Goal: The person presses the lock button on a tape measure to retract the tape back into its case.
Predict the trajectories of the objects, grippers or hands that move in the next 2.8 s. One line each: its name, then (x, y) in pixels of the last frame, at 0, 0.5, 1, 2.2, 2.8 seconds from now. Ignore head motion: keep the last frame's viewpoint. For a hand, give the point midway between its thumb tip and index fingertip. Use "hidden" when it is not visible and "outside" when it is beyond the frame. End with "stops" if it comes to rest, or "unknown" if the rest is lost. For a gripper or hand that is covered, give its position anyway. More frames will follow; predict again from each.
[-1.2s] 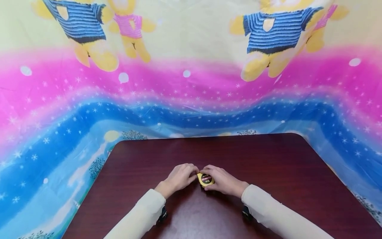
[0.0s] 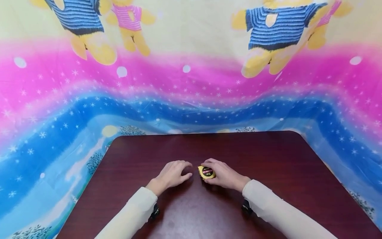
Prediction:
yellow and black tape measure: (207, 173) (215, 169) (224, 168) (233, 165) (233, 167)
left hand: (193, 171) (186, 170) (177, 171) (170, 174) (170, 174)
right hand: (204, 173) (213, 169) (221, 169) (231, 167) (231, 168)

